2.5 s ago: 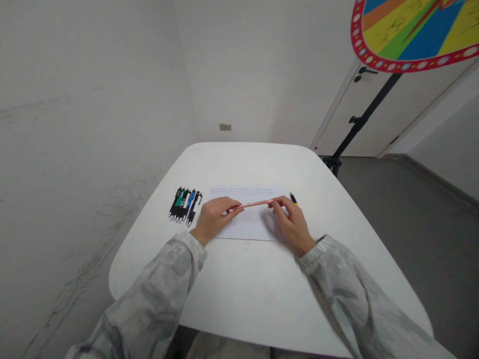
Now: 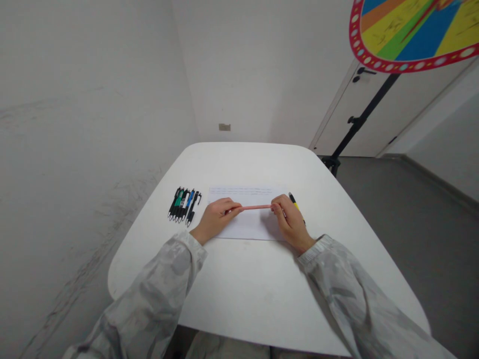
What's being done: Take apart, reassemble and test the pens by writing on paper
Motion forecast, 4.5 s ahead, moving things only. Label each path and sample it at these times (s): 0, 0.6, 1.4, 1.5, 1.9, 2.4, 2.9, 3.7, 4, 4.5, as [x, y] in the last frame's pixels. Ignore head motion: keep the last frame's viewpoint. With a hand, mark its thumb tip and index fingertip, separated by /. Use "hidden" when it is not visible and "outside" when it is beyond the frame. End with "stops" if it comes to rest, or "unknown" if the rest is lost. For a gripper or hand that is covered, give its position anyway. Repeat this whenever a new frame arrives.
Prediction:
right hand: [275, 204]/[272, 211] [274, 204]/[268, 206] [274, 205]/[270, 208] [274, 203]/[272, 212] [275, 204]/[270, 209] [273, 205]/[270, 208] [272, 203]/[269, 206] [270, 204]/[268, 197] [271, 203]/[268, 205] [272, 203]/[270, 202]

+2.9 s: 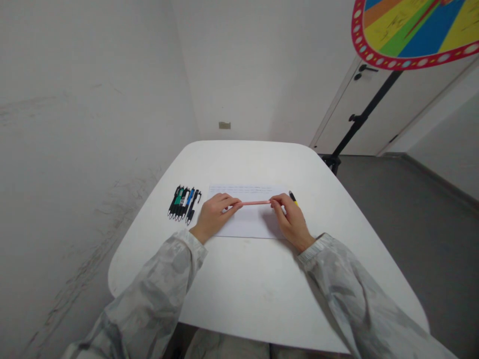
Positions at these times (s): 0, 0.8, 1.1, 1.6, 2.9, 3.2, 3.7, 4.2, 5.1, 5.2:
pink pen tip cone: hidden [269, 201] [269, 201] [269, 201] [260, 209] [260, 209] [257, 212] [260, 220] stops
right hand: [272, 202]/[269, 204] [270, 203]/[268, 196] [272, 202]/[268, 203] [272, 202]/[270, 200] [263, 211]/[260, 211] [261, 211]/[260, 212] [259, 214]/[258, 213] [268, 205]/[268, 204] stops

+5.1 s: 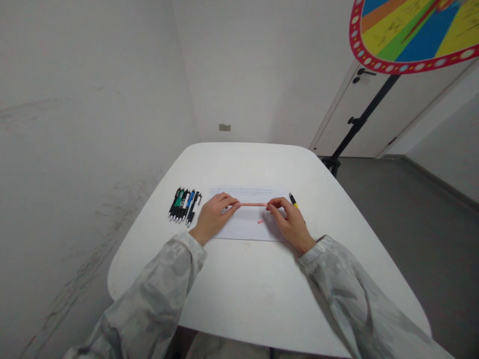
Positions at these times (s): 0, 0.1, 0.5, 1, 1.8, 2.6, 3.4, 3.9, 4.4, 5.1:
pink pen barrel: [242, 204] [242, 204] [235, 205] [231, 208] [232, 214] stops
thin black ink refill: hidden hidden [262, 202] [263, 199] [257, 204] [254, 207] [240, 204] [242, 209] [243, 211] [243, 214]
small metal pen spring: hidden hidden hidden hidden hidden hidden [267, 203] [252, 216] stops
left hand: [240, 206]/[239, 205] [239, 206]/[239, 205] [233, 206]/[232, 205] [225, 214]/[223, 215] [233, 218]/[225, 224] [240, 214]/[236, 210] [233, 208]/[234, 209] [244, 220]/[239, 222] [246, 223]/[241, 223] [227, 201]/[226, 200]
right hand: [270, 205]/[268, 207] [271, 205]/[269, 207] [276, 202]/[275, 203] [281, 198]/[281, 201] [274, 202]/[274, 206] [272, 205]/[270, 209] [271, 206]/[271, 206] [255, 218]/[257, 222] [253, 218]/[255, 222] [266, 212]/[261, 201]

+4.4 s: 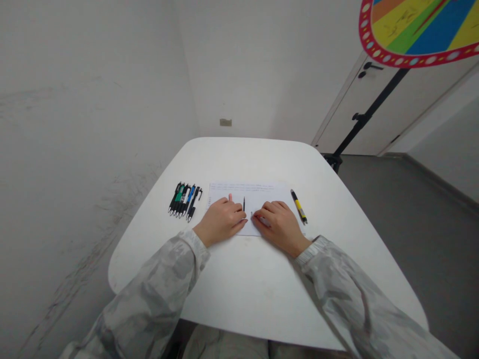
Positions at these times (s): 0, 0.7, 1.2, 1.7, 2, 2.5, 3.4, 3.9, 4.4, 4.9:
small metal pen spring: [252, 214] [252, 215] [252, 215] [252, 215] [252, 215] [252, 215] [251, 214] [251, 213] [267, 201] [268, 202]
left hand: [247, 220]/[242, 220] [228, 198]/[227, 196] [223, 199]/[226, 192] [235, 203]/[235, 195] [246, 212]/[241, 207] [244, 213]/[241, 214] [238, 214]/[236, 215] [237, 215]/[236, 216] [241, 209]/[240, 210] [244, 208]/[244, 209]
right hand: [254, 216]/[256, 219] [267, 210]/[263, 198] [271, 208]/[265, 194] [263, 212]/[260, 199] [256, 219]/[250, 208] [255, 219]/[250, 216] [255, 219]/[252, 217] [256, 219]/[254, 219] [272, 203]/[272, 201] [271, 204]/[271, 201]

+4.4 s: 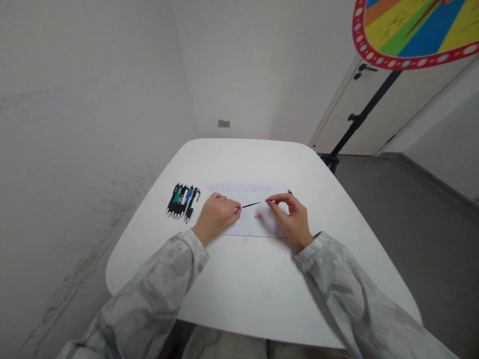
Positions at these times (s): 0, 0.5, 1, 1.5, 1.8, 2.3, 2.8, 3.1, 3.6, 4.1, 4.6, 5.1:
pink pen barrel: hidden hidden hidden hidden hidden hidden hidden hidden hidden hidden [225, 206] [236, 204]
thin black ink refill: [246, 206] [249, 206] [249, 205] [249, 206] [251, 206] [250, 207] [250, 207] [250, 207] [253, 209] [259, 205] [266, 199] [267, 201]
left hand: [239, 208]/[238, 210] [242, 208]/[242, 209] [242, 208]/[242, 209] [243, 208]/[243, 209] [243, 208]/[243, 210] [244, 208]/[243, 210] [244, 208]/[243, 210] [244, 208]/[243, 209] [248, 211]/[246, 211] [236, 200]/[228, 198] [228, 204]/[224, 207] [240, 206]/[237, 205]
right hand: [269, 202]/[269, 200] [268, 203]/[269, 201] [270, 203]/[271, 201] [268, 204]/[269, 202] [266, 206]/[266, 204] [265, 207]/[265, 203] [267, 205]/[267, 206] [267, 205]/[267, 206] [260, 210]/[260, 207] [266, 206]/[265, 204] [273, 198]/[273, 199] [275, 200]/[275, 200]

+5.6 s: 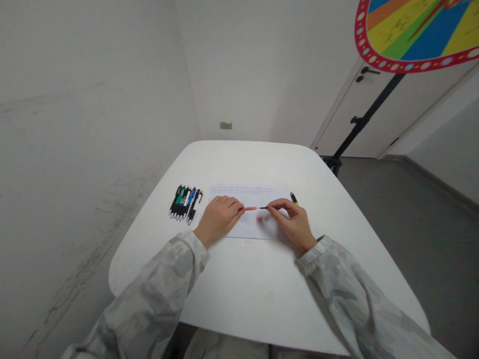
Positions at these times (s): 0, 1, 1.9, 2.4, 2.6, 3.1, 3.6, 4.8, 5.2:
pink pen tip cone: [260, 218] [260, 218] [260, 218] [260, 218] [260, 218] [260, 218] [260, 218] [260, 217] [266, 208]
right hand: [268, 207]/[269, 209] [266, 209]/[267, 212] [265, 210]/[264, 211] [265, 210]/[265, 211] [266, 210]/[265, 210] [266, 209]/[265, 210] [265, 211]/[264, 213] [260, 218]/[259, 219] [266, 210]/[264, 208]

